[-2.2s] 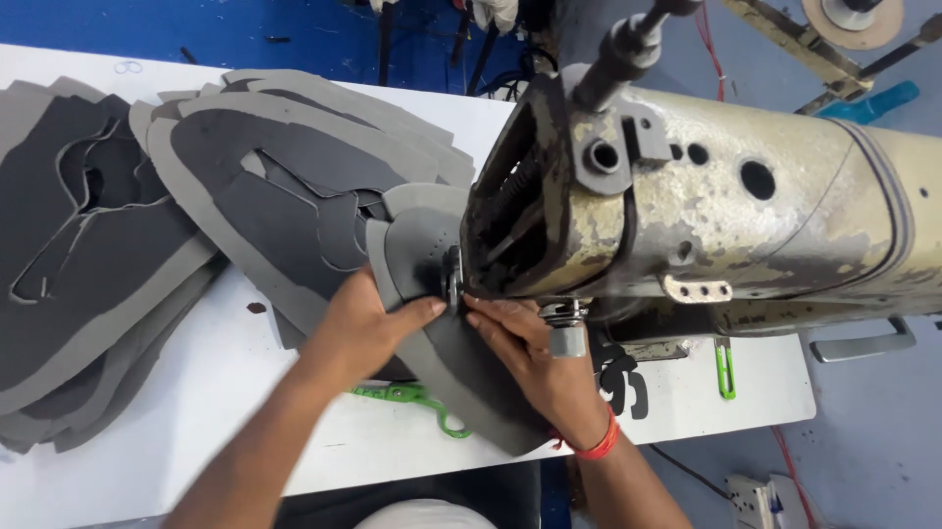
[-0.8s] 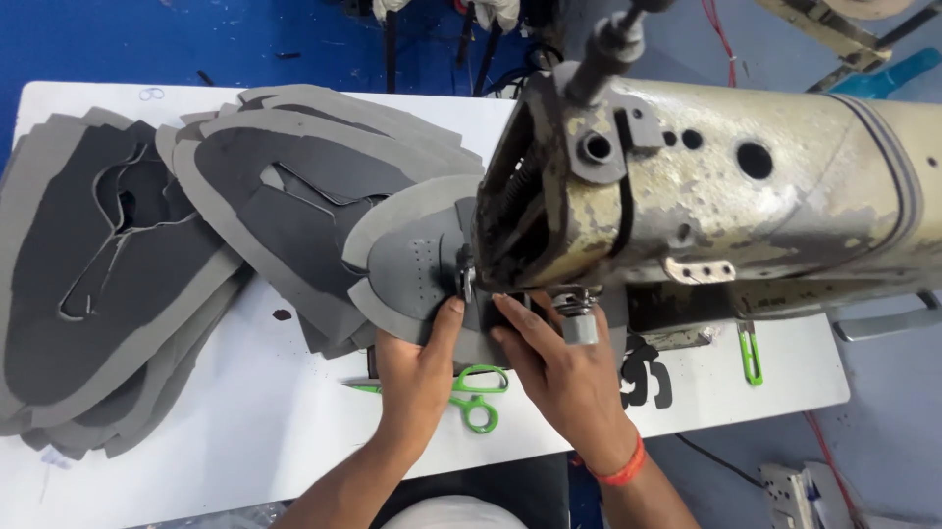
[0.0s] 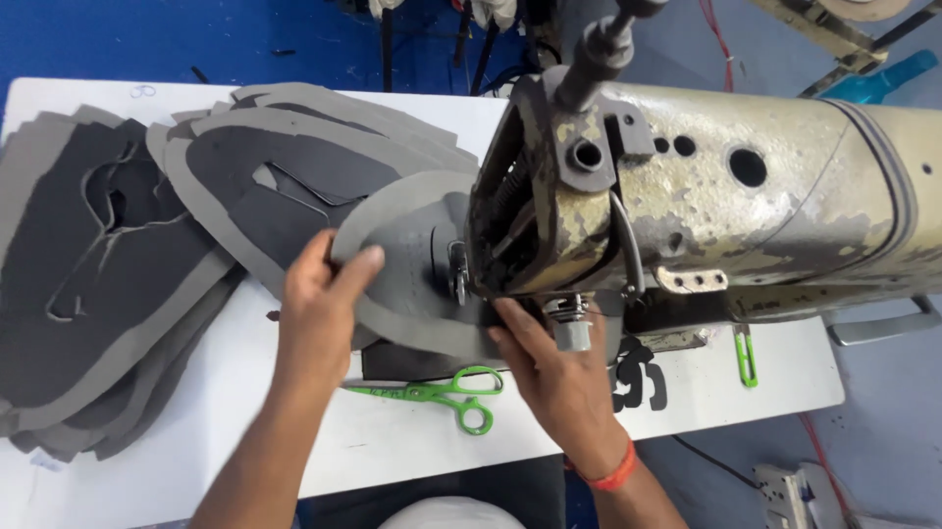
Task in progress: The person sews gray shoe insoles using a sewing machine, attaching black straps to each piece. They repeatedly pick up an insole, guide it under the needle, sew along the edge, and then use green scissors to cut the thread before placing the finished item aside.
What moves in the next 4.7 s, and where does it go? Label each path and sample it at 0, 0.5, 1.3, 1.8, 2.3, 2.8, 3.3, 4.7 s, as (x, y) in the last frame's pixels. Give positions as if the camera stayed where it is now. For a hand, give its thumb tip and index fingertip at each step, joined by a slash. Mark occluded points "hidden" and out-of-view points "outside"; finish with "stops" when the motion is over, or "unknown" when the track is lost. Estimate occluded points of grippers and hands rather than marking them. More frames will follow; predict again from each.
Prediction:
gray shoe upper with light border: (456, 267) (413, 302) (411, 291) (419, 291) (405, 285) (403, 295) (432, 307) (444, 297)
left hand: (376, 261)/(379, 243) (418, 363)/(428, 355) (428, 308)/(423, 306) (452, 316)/(443, 298) (461, 310)/(441, 288) (444, 299)/(428, 307) (441, 305)/(442, 297) (392, 278)/(371, 230)
right hand: (499, 334)/(504, 296) (465, 369)/(484, 305) (482, 327)/(487, 294) (528, 294)/(510, 272) (511, 304)/(517, 298) (486, 335)/(496, 294) (528, 296)/(508, 275) (516, 329)/(521, 300)

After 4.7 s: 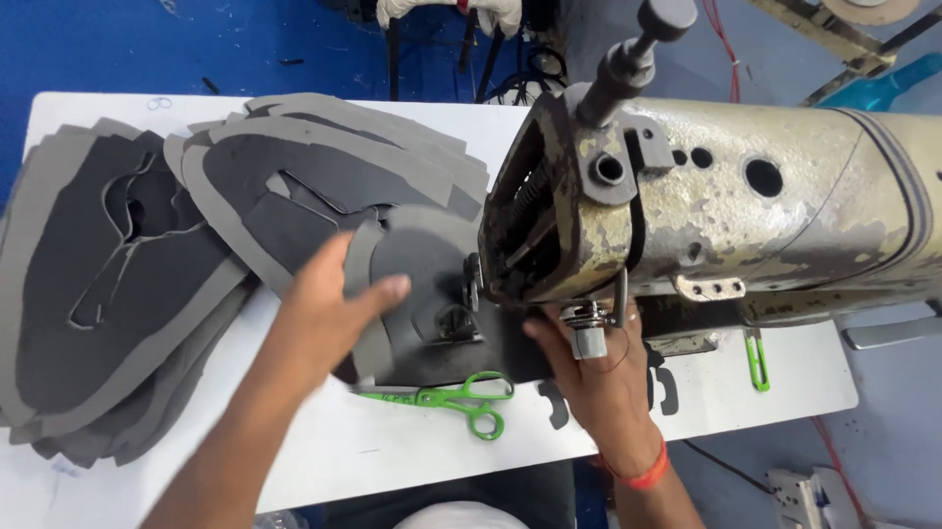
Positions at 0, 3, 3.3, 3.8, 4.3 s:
gray shoe upper with light border: (456, 301) (371, 319) (362, 337) (351, 341) (326, 213)
green scissors: (442, 398) (442, 398) (499, 435) (401, 423) (444, 408)
left hand: (405, 282)/(382, 233) (329, 278)/(312, 240) (334, 297)/(312, 261) (336, 300)/(322, 271) (347, 226)/(342, 189)
right hand: (530, 333)/(534, 304) (529, 410)/(525, 387) (524, 459)/(536, 438) (417, 479)/(446, 448) (471, 439)/(484, 409)

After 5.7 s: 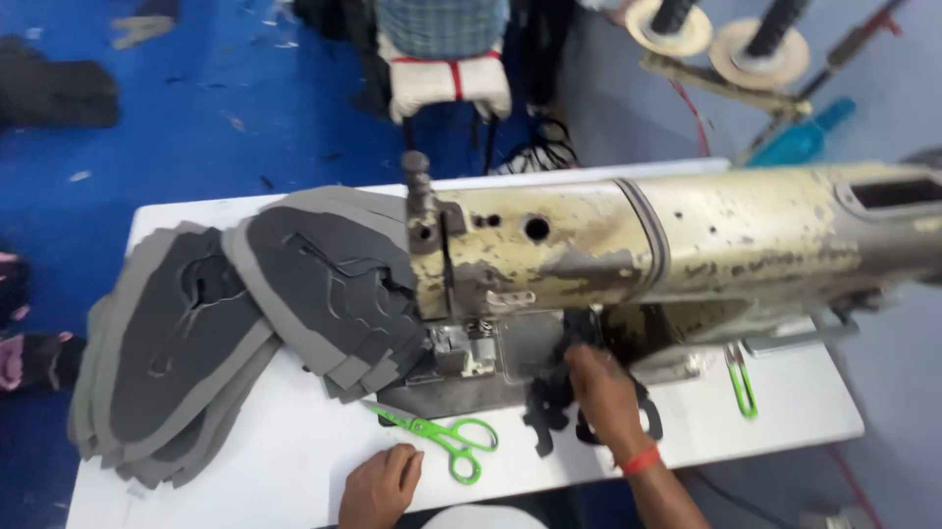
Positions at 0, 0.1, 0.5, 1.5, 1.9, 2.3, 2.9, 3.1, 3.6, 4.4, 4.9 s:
gray shoe upper with light border: (184, 326) (184, 326) (184, 326) (149, 320) (266, 427) (424, 421) (417, 360) (417, 361) (404, 361) stops
small curved black strap: hidden (575, 342) (567, 369) (468, 467) outside (420, 450) (522, 344) (553, 352) (436, 393) stops
left hand: (421, 454)/(411, 451) (417, 460)/(409, 457) (384, 467)/(380, 458) (121, 346)/(68, 344) (167, 510)/(161, 470) (368, 445)/(373, 414) (393, 359)/(403, 344) (397, 392)/(405, 368) (402, 395)/(411, 378) (409, 396)/(409, 379) (410, 399)/(413, 382)
right hand: (573, 367)/(570, 353) (582, 366)/(577, 352) (583, 378)/(575, 366) (487, 465)/(480, 457) outside (480, 441)/(477, 438) (526, 341)/(514, 342) (549, 356)/(552, 335) (446, 407)/(445, 383) (466, 396)/(479, 385) (460, 395)/(472, 384)

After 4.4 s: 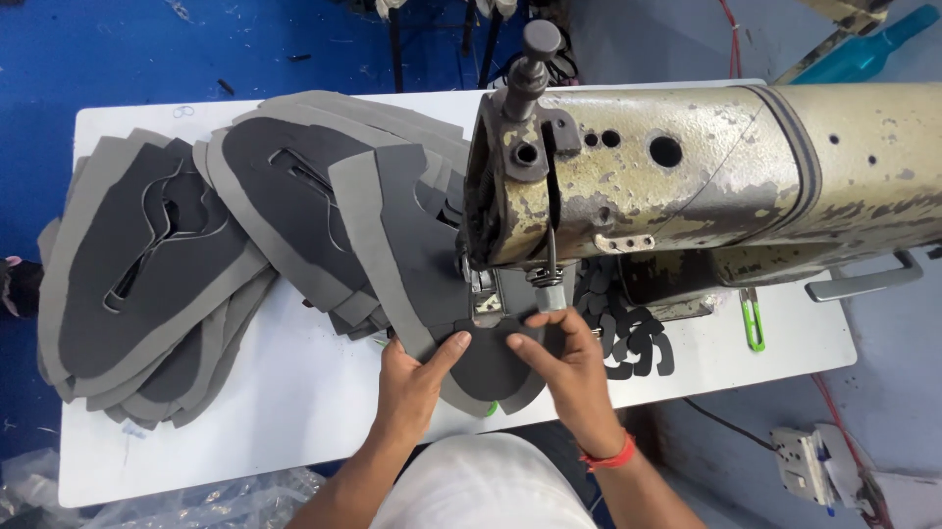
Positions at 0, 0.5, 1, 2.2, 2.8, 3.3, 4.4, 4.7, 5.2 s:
gray shoe upper with light border: (449, 294) (449, 296) (448, 295) (451, 272) (460, 279) (458, 265) (483, 277) (478, 278) (474, 283)
small curved black strap: (489, 326) (489, 331) (488, 329) (487, 293) (484, 299) (477, 296) (490, 268) (483, 275) (477, 275)
left hand: (464, 339)/(460, 320) (464, 342)/(463, 324) (462, 340)/(461, 322) (457, 289)/(451, 274) (461, 309)/(405, 278) (460, 301)/(404, 253) (440, 227)/(436, 211) (473, 313)/(471, 301) (466, 304)/(464, 294)
right hand: (523, 338)/(536, 327) (516, 337)/(529, 326) (513, 336)/(528, 323) (521, 288)/(539, 272) (499, 296)/(494, 279) (496, 304)/(492, 287) (496, 292)/(515, 271) (500, 302)/(498, 285) (500, 304)/(493, 288)

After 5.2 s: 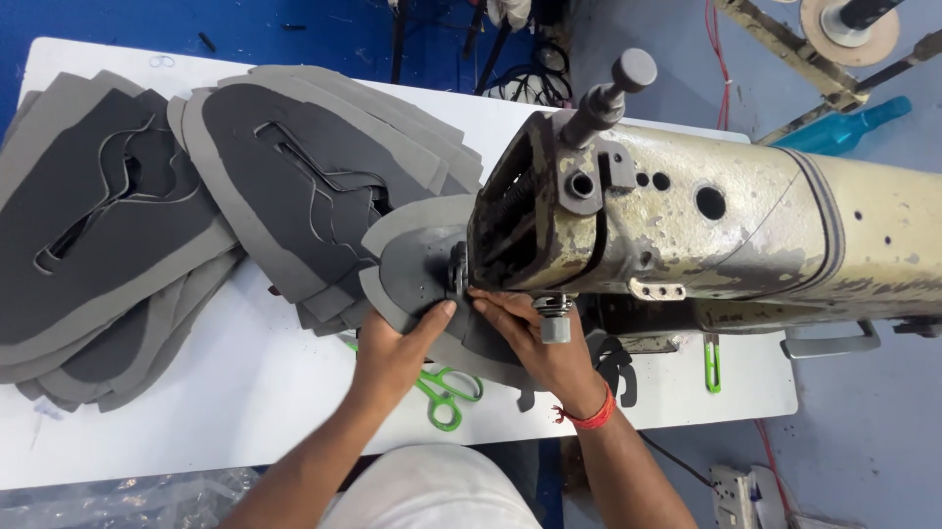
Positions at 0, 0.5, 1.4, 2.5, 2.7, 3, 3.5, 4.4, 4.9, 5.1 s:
gray shoe upper with light border: (459, 287) (447, 309) (463, 280) (471, 277) (468, 277) (468, 268) (414, 275) (418, 290) stops
small curved black strap: (464, 279) (463, 275) (463, 268) (458, 255) (457, 255) (457, 247) (432, 285) (446, 280) stops
left hand: (449, 307)/(447, 296) (446, 273)/(444, 242) (445, 284)/(435, 260) (451, 285)/(446, 269) (452, 283)/(444, 265) (444, 270)/(434, 251) (403, 391)/(403, 379) (431, 286)/(445, 280) (441, 302)/(434, 291) (449, 308)/(438, 290)
right hand: (485, 312)/(479, 295) (470, 326)/(468, 297) (516, 303)/(499, 281) (518, 290)/(510, 277) (519, 289)/(512, 277) (519, 284)/(514, 273) (520, 327)/(533, 312) (454, 335)/(491, 277) (490, 299)/(498, 304) (502, 283)/(508, 281)

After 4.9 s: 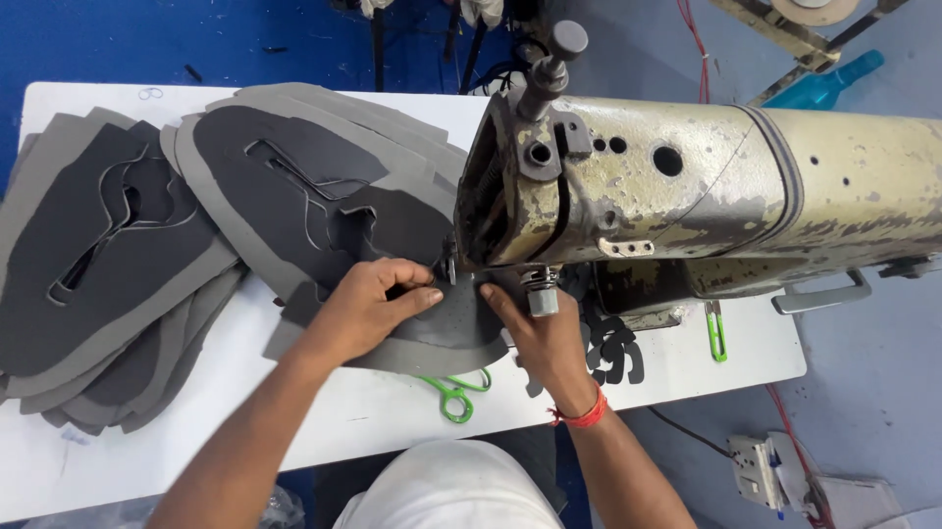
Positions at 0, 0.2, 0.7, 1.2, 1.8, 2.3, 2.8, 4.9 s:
gray shoe upper with light border: (412, 287) (417, 282) (409, 268) (404, 276) (425, 293) (448, 298) (443, 287) (450, 295)
small curved black strap: (440, 275) (439, 275) (434, 257) (435, 254) (428, 247) (418, 267) (417, 258) hidden
left hand: (438, 298)/(431, 289) (447, 303)/(435, 288) (462, 292)/(437, 276) (443, 286)/(435, 281) (438, 279)/(440, 284) (448, 297)/(447, 281) (441, 296)/(440, 272) (456, 211)/(423, 152)
right hand: (486, 292)/(494, 296) (495, 274)/(502, 272) (514, 260)/(526, 237) (470, 332)/(483, 286) (494, 290)/(488, 270) (511, 261)/(517, 233) (487, 300)/(491, 276) outside

